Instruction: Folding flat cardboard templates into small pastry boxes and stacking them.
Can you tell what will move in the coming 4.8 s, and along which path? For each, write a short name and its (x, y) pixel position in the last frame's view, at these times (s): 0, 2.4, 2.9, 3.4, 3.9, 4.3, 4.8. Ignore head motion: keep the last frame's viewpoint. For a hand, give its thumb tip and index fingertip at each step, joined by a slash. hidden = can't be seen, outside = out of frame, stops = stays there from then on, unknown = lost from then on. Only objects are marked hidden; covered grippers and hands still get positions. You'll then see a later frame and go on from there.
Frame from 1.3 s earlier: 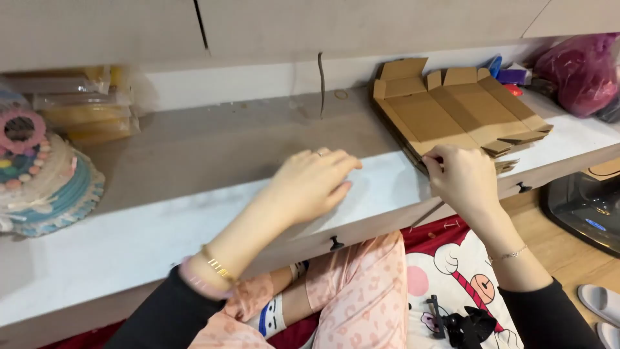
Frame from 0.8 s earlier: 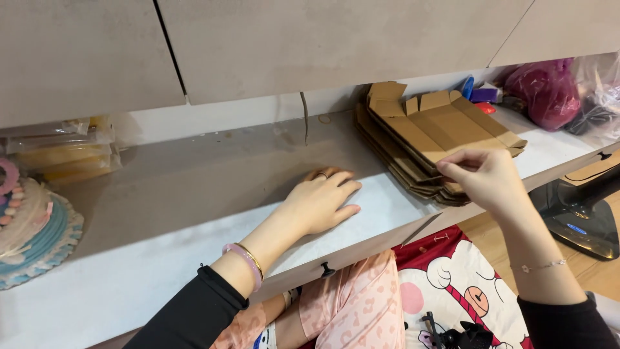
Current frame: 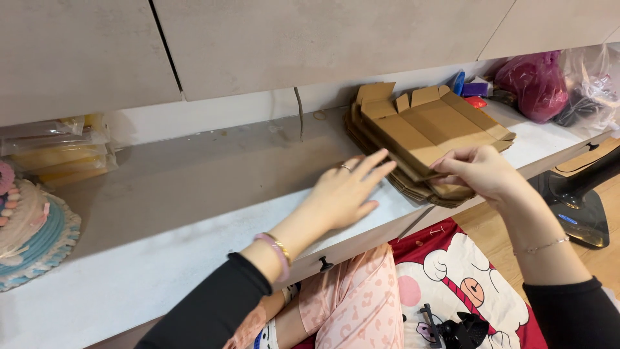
brown cardboard pastry box template: (433, 129) (261, 192) (250, 188) (252, 193) (252, 202) (261, 202) (257, 199)
left hand: (377, 204)/(393, 162) (202, 156)/(214, 156) unknown
right hand: (437, 167)/(433, 171) (245, 197)/(241, 171) (235, 194)/(229, 168) (239, 197)/(234, 172) (264, 232)/(253, 203) (282, 200)/(288, 183) (290, 169)/(281, 144)

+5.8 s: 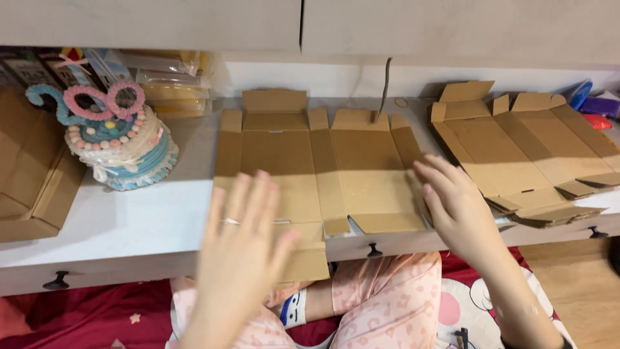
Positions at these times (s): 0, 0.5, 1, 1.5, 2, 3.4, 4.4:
brown cardboard pastry box template: (320, 176) (320, 172) (319, 174) (320, 175) (325, 176) (323, 173) (353, 214)
left hand: (300, 232)/(275, 183) (336, 261)/(324, 206) (334, 257)/(322, 208) (335, 258)/(321, 207) (342, 213)/(316, 191) (261, 139)/(247, 137) (242, 339)/(263, 260)
right hand: (428, 187)/(415, 165) (427, 196)/(407, 193) (393, 158)/(404, 175) (345, 157)/(335, 152) (336, 141)/(331, 132) (338, 142)/(329, 128) (456, 266)/(497, 231)

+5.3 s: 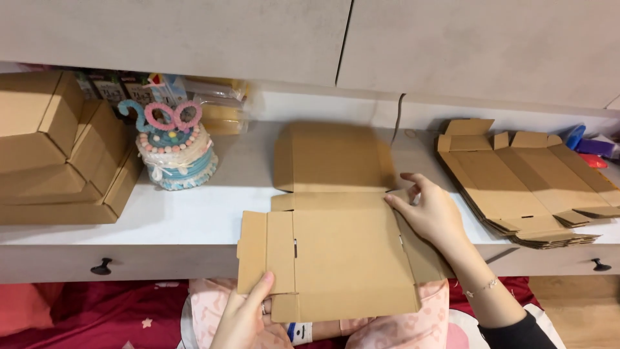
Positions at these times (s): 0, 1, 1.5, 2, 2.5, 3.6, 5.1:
brown cardboard pastry box template: (341, 223) (337, 208) (337, 204) (336, 201) (335, 199) (335, 196) (335, 190)
left hand: (271, 271)/(281, 262) (340, 214)/(317, 163) (338, 213)/(314, 160) (324, 207)/(298, 161) (306, 210)/(296, 162) (307, 203)/(297, 159) (307, 208)/(280, 192)
right hand: (387, 197)/(402, 179) (363, 172)/(367, 156) (350, 135)/(328, 129) (320, 178)/(302, 172) (408, 183)/(389, 181) (316, 290)/(299, 254) (410, 203)/(391, 189)

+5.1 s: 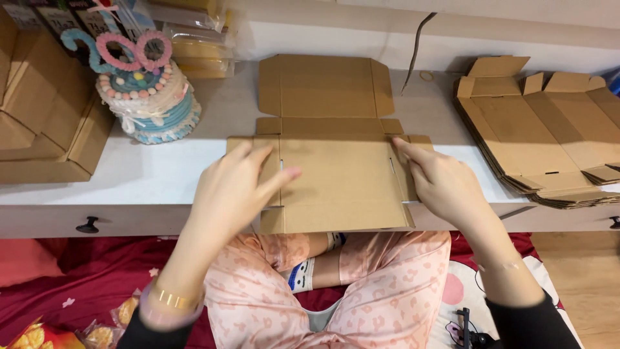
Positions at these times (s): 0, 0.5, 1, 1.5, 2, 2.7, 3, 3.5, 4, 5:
brown cardboard pastry box template: (332, 147) (331, 149) (332, 148) (331, 159) (385, 151) (338, 157) (341, 135) (333, 125) (329, 121) (324, 128)
left hand: (298, 168)/(271, 150) (282, 180)/(252, 146) (261, 180)/(246, 144) (199, 163)/(179, 124) (217, 143)/(185, 110) (272, 59)/(298, 44) (303, 48)/(320, 18) (328, 241)/(317, 194) (305, 210)/(301, 206) (289, 197)/(307, 184)
right hand: (416, 162)/(395, 146) (420, 166)/(411, 155) (339, 261)/(365, 176) (469, 230)/(430, 176) (482, 229)/(469, 199) (362, 240)/(370, 264) (338, 205)/(335, 234) (355, 229)/(342, 260) (311, 196)/(295, 190) (378, 134)/(363, 131)

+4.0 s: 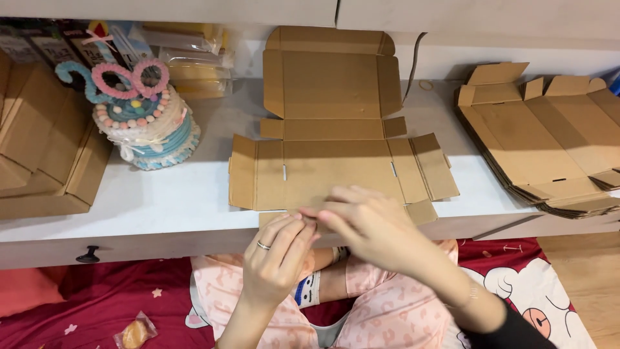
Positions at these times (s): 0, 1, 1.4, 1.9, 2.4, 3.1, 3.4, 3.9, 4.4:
brown cardboard pastry box template: (335, 138) (330, 144) (330, 142) (331, 143) (330, 147) (338, 154) stops
left hand: (315, 230)/(311, 225) (298, 217)/(316, 203) (302, 217)/(317, 202) (303, 214)/(317, 200) (302, 217)/(315, 202) (313, 166)/(292, 137) (304, 121)/(285, 112) (304, 90)/(280, 85) (309, 234)/(278, 195)
right hand: (321, 215)/(303, 208) (385, 147)/(368, 143) (303, 132)/(290, 126) (394, 122)/(398, 141) (322, 77)/(318, 69) (384, 132)/(381, 128) (383, 120)/(375, 116) (380, 103)/(375, 107) (415, 211)/(399, 193)

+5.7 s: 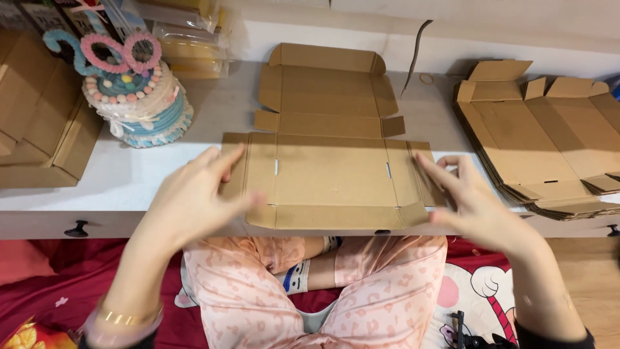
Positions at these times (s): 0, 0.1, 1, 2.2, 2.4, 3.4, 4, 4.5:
brown cardboard pastry box template: (329, 141) (331, 141) (330, 133) (332, 132) (334, 132) (330, 131) (326, 132) (326, 128)
left hand: (259, 197)/(242, 148) (270, 251)/(246, 158) (277, 200)/(263, 98) (264, 208)/(217, 119) (269, 220)/(234, 135) (310, 216)/(277, 178) (308, 224)/(273, 179) (290, 225)/(274, 179)
right hand: (430, 214)/(419, 156) (416, 245)/(418, 167) (400, 202)/(408, 110) (408, 210)/(392, 155) (409, 209)/(393, 156) (406, 219)/(441, 140) (386, 218)/(384, 171) (383, 215)/(385, 175)

